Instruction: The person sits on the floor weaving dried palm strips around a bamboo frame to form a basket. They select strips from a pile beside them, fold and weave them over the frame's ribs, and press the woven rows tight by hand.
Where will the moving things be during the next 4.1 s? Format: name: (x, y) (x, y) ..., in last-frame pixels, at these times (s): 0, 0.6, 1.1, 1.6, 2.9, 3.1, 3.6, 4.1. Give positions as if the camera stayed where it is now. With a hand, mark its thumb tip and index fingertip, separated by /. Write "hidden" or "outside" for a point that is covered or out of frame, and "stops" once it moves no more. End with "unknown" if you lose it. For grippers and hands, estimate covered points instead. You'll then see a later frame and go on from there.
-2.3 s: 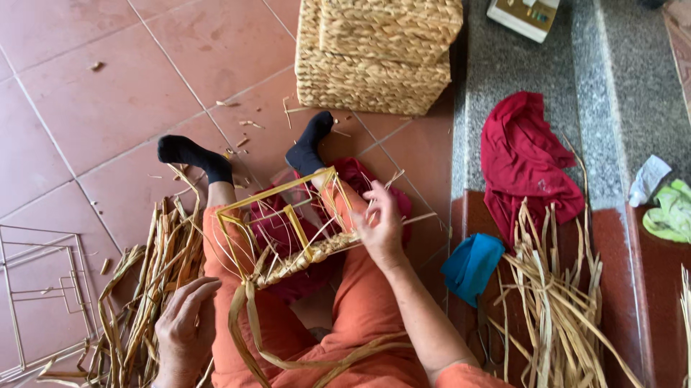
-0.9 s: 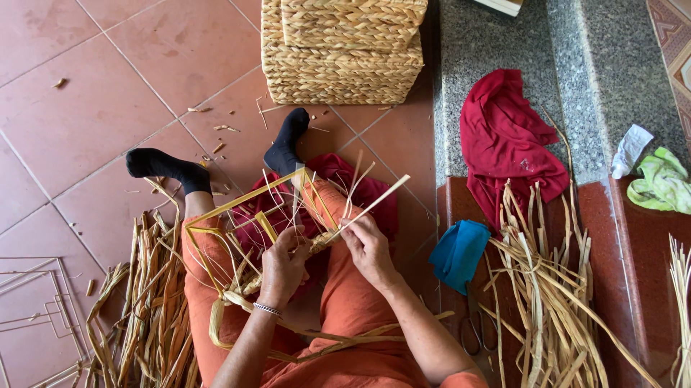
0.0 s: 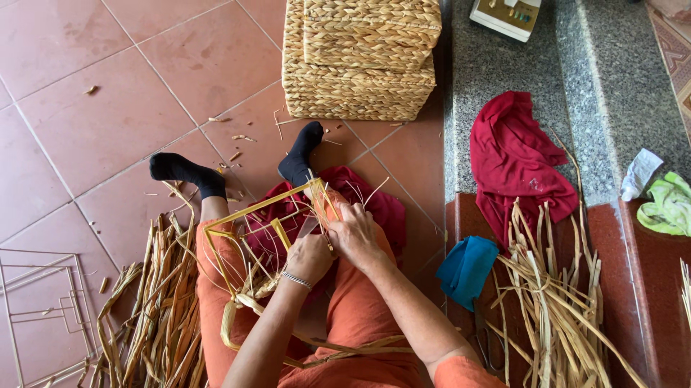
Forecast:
partly woven yellow basket frame: (275, 239) (277, 235) (277, 234) (281, 235) (285, 232) stops
left hand: (327, 247)/(324, 250) (335, 252)/(318, 236) (319, 253)/(317, 231) (265, 306)/(264, 299) (222, 220)/(218, 209) (244, 212)/(242, 206) (248, 208)/(245, 208) (253, 202)/(259, 211)
right hand: (332, 231)/(333, 230) (337, 230)/(339, 229) (333, 229)/(338, 217) (316, 260)/(317, 255) (289, 243)/(301, 243) (294, 237)/(305, 234) (280, 195)/(283, 194) (273, 197)/(270, 193)

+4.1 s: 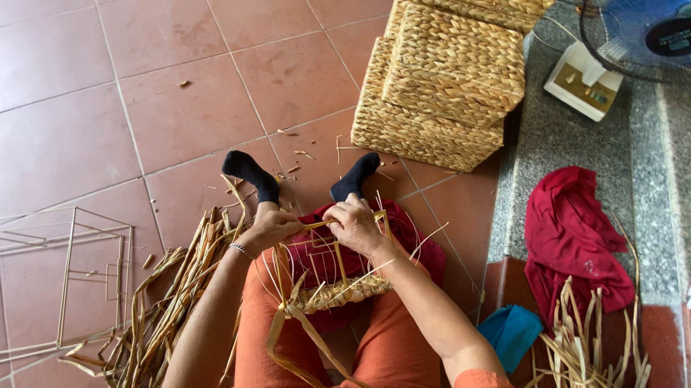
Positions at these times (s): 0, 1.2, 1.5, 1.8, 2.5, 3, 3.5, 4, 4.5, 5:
long dried palm strip: (329, 354) (329, 354) (329, 354) (329, 354) (329, 354) (329, 354) (329, 354) (329, 354) (329, 354) (318, 369)
left hand: (310, 221)/(312, 231) (279, 233)/(282, 233) (275, 234)/(278, 243) (276, 250)/(279, 261) (280, 233)/(281, 227) (345, 225)/(343, 225) (345, 225)/(340, 224) (298, 220)/(299, 209) (278, 332)/(285, 299) (282, 324)/(285, 299)
right hand: (329, 221)/(327, 217) (319, 218)/(321, 212) (337, 221)/(340, 215) (367, 219)/(365, 217) (379, 218)/(380, 211) (387, 253)/(384, 252) (379, 263)/(382, 261) (382, 253)/(384, 257) (365, 313)/(369, 308) (309, 358)/(315, 353)

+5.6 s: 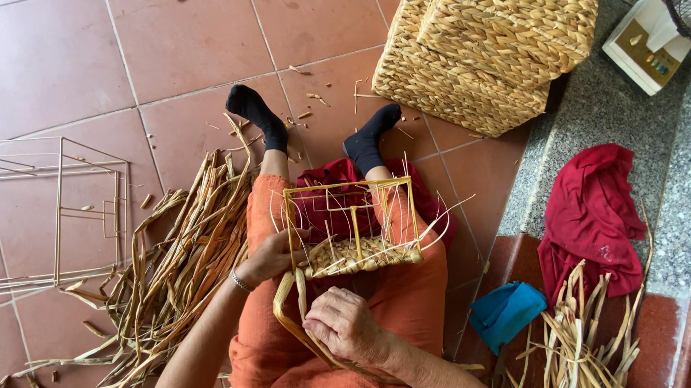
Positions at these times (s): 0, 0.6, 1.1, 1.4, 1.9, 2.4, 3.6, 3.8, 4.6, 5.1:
long dried palm strip: (308, 318) (323, 322) (328, 322) (329, 326) (329, 311) (327, 297) (427, 266) (430, 270) (407, 321) (414, 296)
left hand: (304, 252)/(306, 234) (289, 257)/(301, 238) (294, 261)/(300, 230) (303, 280)/(298, 252) (299, 282)/(305, 261) (289, 269)/(296, 259) (309, 273)/(306, 268) (308, 277)/(307, 270) (311, 249)/(309, 215) (310, 248)/(316, 226)
right hand: (304, 323)/(312, 320) (312, 265)/(308, 251) (304, 265)/(307, 235) (316, 280)/(319, 263) (327, 299)/(331, 293) (324, 270)/(322, 241) (354, 264)/(365, 243) (346, 270)/(360, 253) (330, 282)/(340, 276) (260, 373)/(257, 346)

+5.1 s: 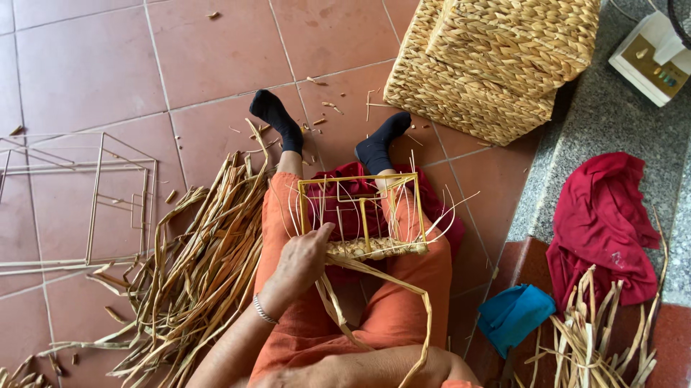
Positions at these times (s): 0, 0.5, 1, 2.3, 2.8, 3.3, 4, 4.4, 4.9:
long dried palm strip: (421, 293) (422, 289) (436, 303) (438, 217) (452, 234) (447, 259) (420, 275) (449, 308) (444, 304)
left hand: (321, 246)/(328, 225) (323, 250)/(332, 243) (327, 267)/(331, 256) (335, 266)/(333, 261) (336, 273)/(336, 268) (332, 247)/(322, 248) (333, 249)/(330, 247) (341, 255)/(341, 250) (340, 251)/(340, 249)
right hand: (271, 344)/(269, 318) (323, 313)/(330, 295) (366, 271)/(364, 275) (380, 239)/(403, 203) (343, 266)/(353, 247) (350, 273)/(361, 273) (441, 280)/(447, 273) (384, 254)/(385, 252) (378, 249)/(380, 246)

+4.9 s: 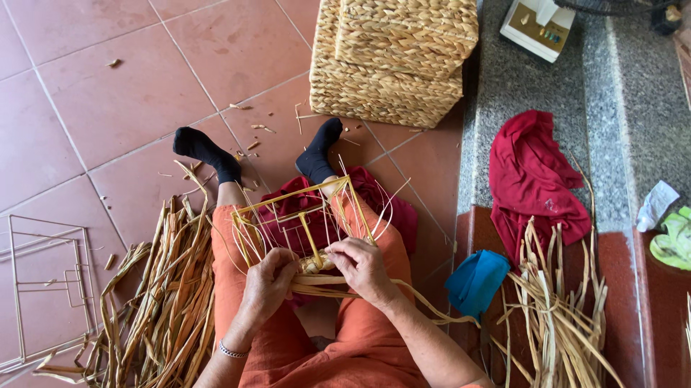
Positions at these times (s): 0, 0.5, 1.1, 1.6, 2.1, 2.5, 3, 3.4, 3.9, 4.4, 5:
long dried palm strip: (405, 286) (367, 285) (357, 287) (357, 289) (391, 295) (394, 312) (400, 316) (387, 311) (332, 285) (315, 279) (313, 267)
left hand: (295, 264)/(295, 262) (286, 259)/(292, 267) (280, 256)/(284, 265) (274, 264)/(278, 262) (287, 281)/(287, 274) (292, 261)/(291, 258) (294, 261)/(292, 240) (279, 277)/(278, 270) (292, 278)/(291, 272) (300, 295)/(299, 271) (289, 287)/(292, 277)
right hand: (330, 251)/(330, 248) (351, 249)/(352, 248) (345, 254)/(348, 253) (344, 255)/(347, 243) (312, 276)/(299, 263) (318, 285)/(322, 283) (322, 279)/(328, 276) (311, 302)/(315, 290) (318, 297)/(317, 277) (317, 278)/(316, 271) (308, 267)/(321, 255)

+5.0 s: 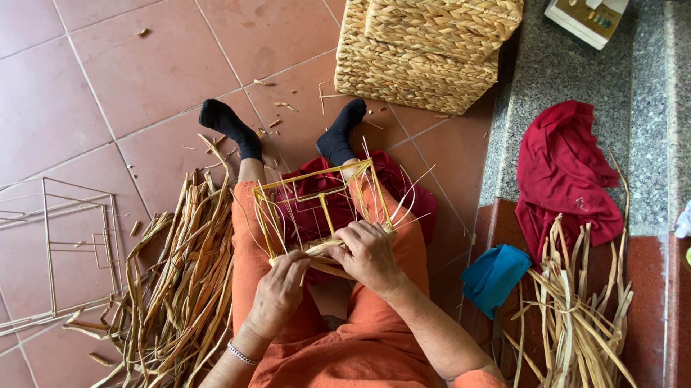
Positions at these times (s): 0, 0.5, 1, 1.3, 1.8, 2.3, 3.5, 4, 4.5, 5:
long dried palm strip: (329, 250) (336, 269) (339, 266) (434, 302) (433, 247) (340, 168) (269, 193) (233, 190) (262, 182) (268, 169)
left hand: (305, 268)/(309, 258) (316, 234)/(307, 232) (319, 230)/(316, 231) (318, 232)/(316, 225) (341, 250)/(334, 240) (318, 230)/(310, 220) (330, 254)/(325, 222) (327, 238)/(316, 213) (326, 241)/(322, 220) (331, 238)/(330, 225)
right hand: (325, 250)/(338, 238) (337, 259)/(348, 257) (338, 278)/(345, 261) (339, 242)/(342, 238) (351, 247)/(355, 237) (357, 226)/(356, 225) (358, 236)/(352, 235) (339, 224)/(343, 217) (348, 246)/(350, 239) (338, 218)/(340, 214)

